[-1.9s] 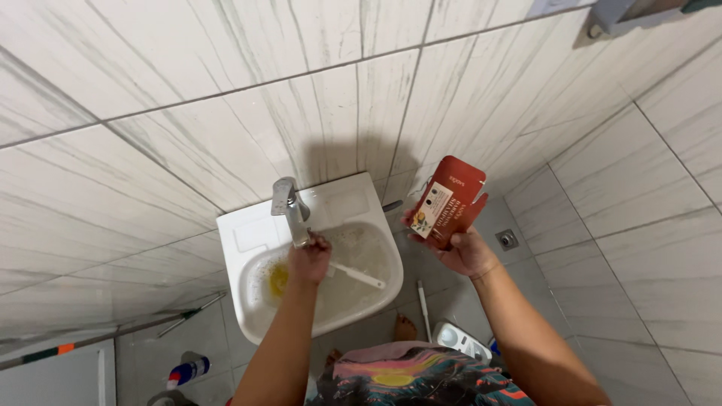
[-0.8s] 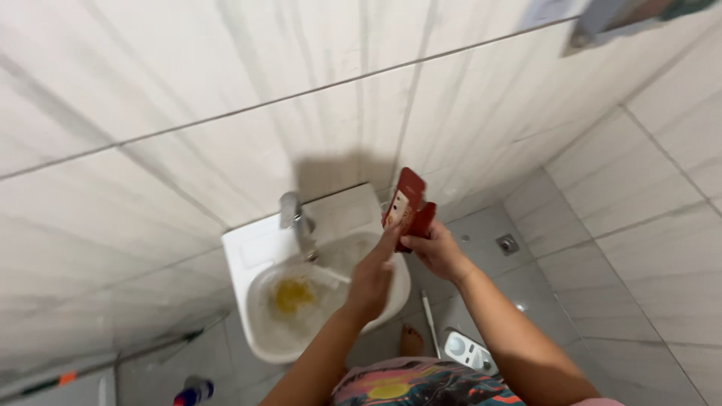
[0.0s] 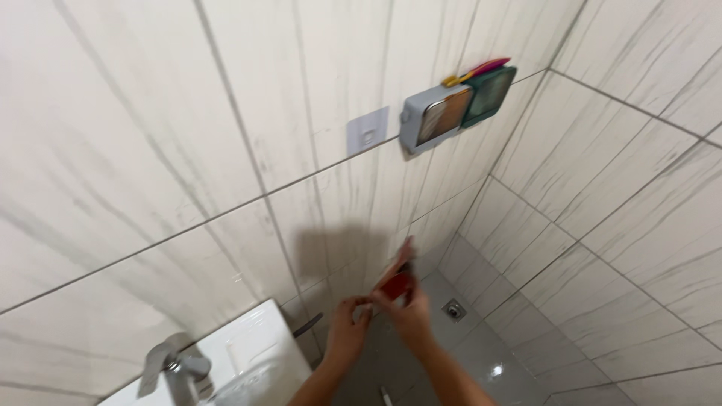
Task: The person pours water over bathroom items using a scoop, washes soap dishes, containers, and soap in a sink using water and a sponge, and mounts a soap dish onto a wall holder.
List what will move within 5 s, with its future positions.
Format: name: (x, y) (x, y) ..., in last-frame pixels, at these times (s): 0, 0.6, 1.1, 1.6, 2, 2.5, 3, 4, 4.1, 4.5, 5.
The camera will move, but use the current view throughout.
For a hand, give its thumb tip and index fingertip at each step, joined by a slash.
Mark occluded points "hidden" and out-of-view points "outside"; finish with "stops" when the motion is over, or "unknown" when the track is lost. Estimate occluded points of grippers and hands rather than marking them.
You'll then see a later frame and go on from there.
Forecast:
red cardboard box: (398, 276) (535, 139) (472, 45) (438, 55) (444, 59) hidden hidden hidden hidden hidden hidden
left hand: (368, 306)/(368, 303) (461, 221)/(458, 233) (408, 256)/(406, 267) (389, 282)/(388, 295) (373, 302)/(375, 308) (208, 383)/(217, 368) outside/(206, 400) outside outside outside outside
right hand: (377, 296)/(395, 272) (507, 155)/(520, 138) (446, 66)/(477, 55) (404, 83)/(455, 58) (417, 108)/(467, 80) (268, 366)/(265, 372) (193, 397)/outside unknown

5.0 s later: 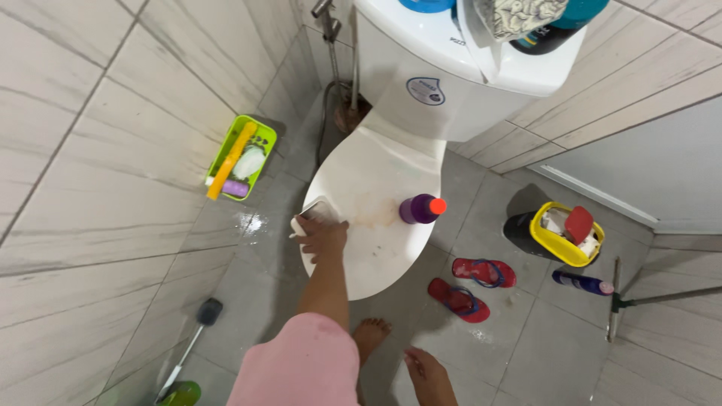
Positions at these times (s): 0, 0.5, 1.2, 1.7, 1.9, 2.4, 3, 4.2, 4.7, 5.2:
cream soap dish: (316, 217) (398, 302) outside outside outside outside outside stops
clear soap dish lid: (319, 213) (383, 287) outside outside outside outside outside outside outside outside
left hand: (348, 221)/(296, 218) (404, 316)/(383, 265) outside outside outside outside outside outside outside outside
right hand: (408, 359)/(408, 349) (435, 338)/(436, 319) outside outside outside outside outside outside outside outside

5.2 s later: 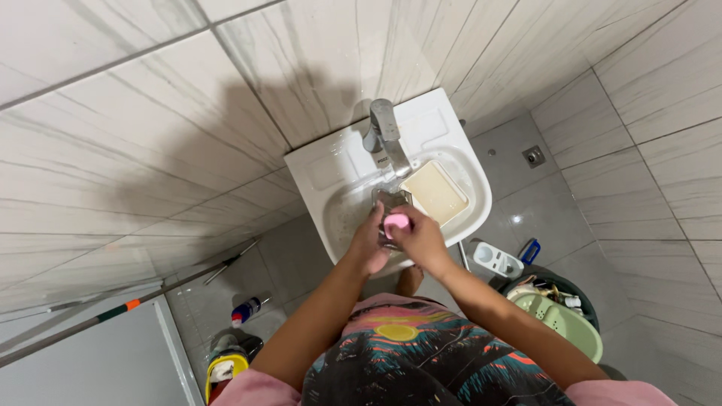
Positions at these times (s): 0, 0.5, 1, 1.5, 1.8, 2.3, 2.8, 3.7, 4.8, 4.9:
clear soap dish lid: (390, 211) (388, 217) (387, 224) (385, 229) (384, 231) (368, 225) stops
pink soap bar: (396, 223) (433, 124) stops
narrow cream drip tray: hidden hidden hidden hidden hidden (444, 187) (443, 180) (439, 178) (456, 181) (460, 184)
left hand: (377, 205)/(390, 203) (383, 213)/(378, 216) (370, 223)/(360, 203) (379, 217)/(359, 202) (377, 213)/(365, 199) (402, 184)/(400, 186) (416, 178)/(409, 180) (402, 190)/(396, 189) (414, 185)/(406, 178) (424, 194)/(407, 175)
right hand: (392, 226)/(392, 214) (448, 125)/(437, 127) (409, 217)/(416, 192) (407, 218)/(415, 208) (414, 207)/(419, 205) (438, 196)/(438, 189) (424, 195)/(442, 182) (428, 201)/(442, 181) (445, 193)/(446, 187) (455, 183)/(452, 184)

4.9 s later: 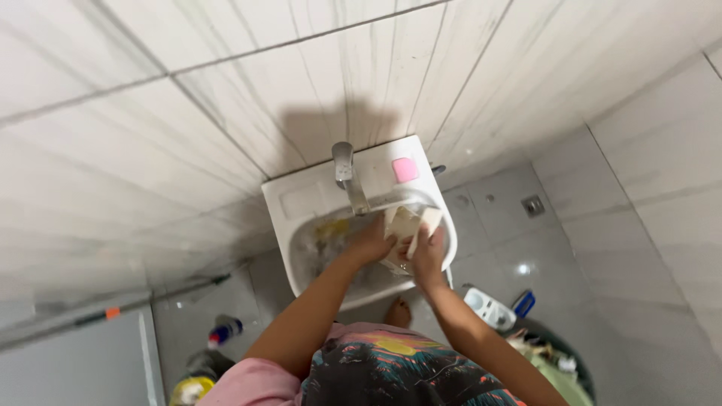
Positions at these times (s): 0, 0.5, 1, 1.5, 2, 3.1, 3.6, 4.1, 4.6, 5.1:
cream soap dish: (408, 231) (384, 238) (376, 240) (388, 232) (384, 239) (394, 256) (386, 259) (388, 255) stops
yellow sponge: (332, 230) (332, 230) hidden hidden hidden (384, 229) (378, 232) (382, 237) (382, 238) (362, 244)
narrow cream drip tray: (426, 228) (396, 216) (360, 202) (318, 185) stops
left hand: (395, 235)/(382, 215) (356, 238)/(359, 216) (364, 223)/(363, 221) (366, 227)/(367, 228) (355, 243)/(356, 246) (367, 233)/(373, 248) (358, 236)/(363, 245) (360, 236)/(365, 245) (363, 240)/(365, 249) (364, 225)/(372, 242)
right hand: (419, 226)/(419, 227) (403, 245)/(407, 248) (321, 274)/(340, 270) (340, 277)/(354, 261) (307, 273)/(323, 258) (372, 237)/(384, 232) (364, 238)/(374, 237) (369, 241)/(375, 241) (362, 243)/(374, 243) (341, 255)/(362, 239)

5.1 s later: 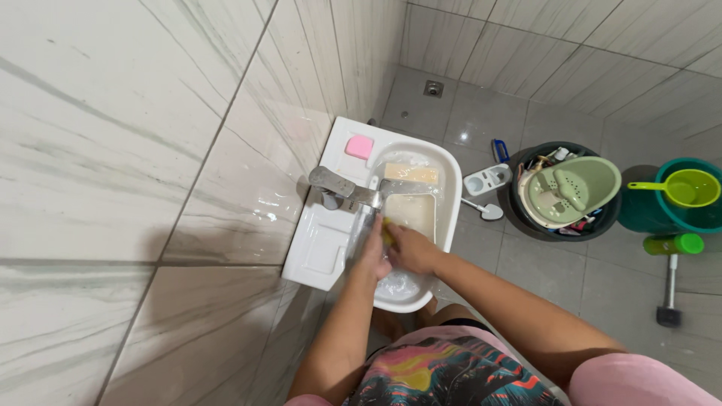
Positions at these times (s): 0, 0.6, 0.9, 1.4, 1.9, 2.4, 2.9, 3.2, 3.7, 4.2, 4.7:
cream soap dish: (410, 217) (409, 207) (399, 210) (407, 230) (407, 215) (416, 212) (411, 211) (422, 211) (413, 208) (413, 208) (416, 200)
yellow sponge: (388, 231) (388, 226) (387, 224) (392, 226) (393, 228) (392, 209) (387, 221) (399, 197) (388, 199) (391, 213) (391, 210)
left hand: (377, 217)/(393, 222) (390, 216)/(388, 206) (386, 226)/(380, 214) (396, 232)/(384, 215) (381, 221)/(402, 226) (384, 208)/(401, 213) (381, 210)/(395, 212) (394, 209)/(393, 217) (388, 217)/(395, 219) (389, 219)/(400, 220) (388, 213)/(392, 216)
right hand: (391, 252)/(389, 226) (398, 249)/(395, 235) (394, 215)/(394, 208) (363, 184)/(376, 190) (395, 240)/(396, 231) (387, 236)/(393, 212) (390, 233)/(390, 222) (397, 235)/(399, 203) (396, 214)/(393, 201) (398, 215)/(391, 201) (396, 227)/(388, 215)

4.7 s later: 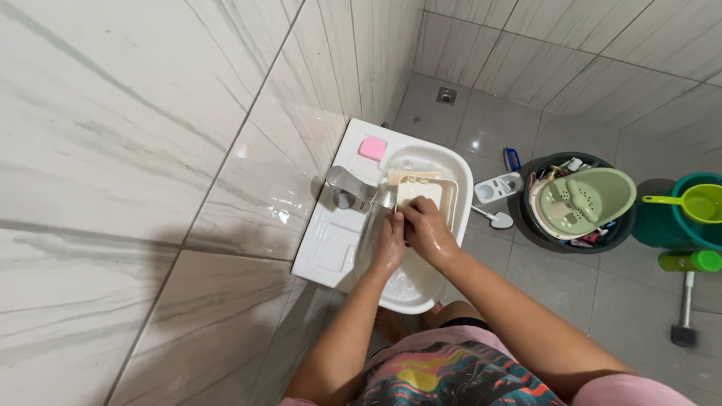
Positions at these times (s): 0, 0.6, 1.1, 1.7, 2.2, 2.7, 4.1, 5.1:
cream soap dish: (426, 203) (437, 208) (435, 207) (418, 224) (422, 214) (422, 215) (417, 223) (415, 208)
yellow sponge: (402, 211) (412, 195) (410, 203) (405, 224) (402, 239) hidden (406, 250) (397, 237)
left hand: (399, 214)/(403, 217) (409, 222)/(414, 224) (408, 215)/(407, 213) (395, 240)/(390, 231) (399, 218)/(408, 225) (397, 222)/(406, 227) (396, 235)/(398, 230) (393, 210)/(403, 216)
right hand: (407, 228)/(399, 216) (416, 212)/(413, 202) (415, 230)/(413, 198) (413, 267)/(402, 239) (406, 255)/(403, 228) (414, 248)/(412, 237) (402, 261)/(396, 248) (405, 256)/(404, 240)

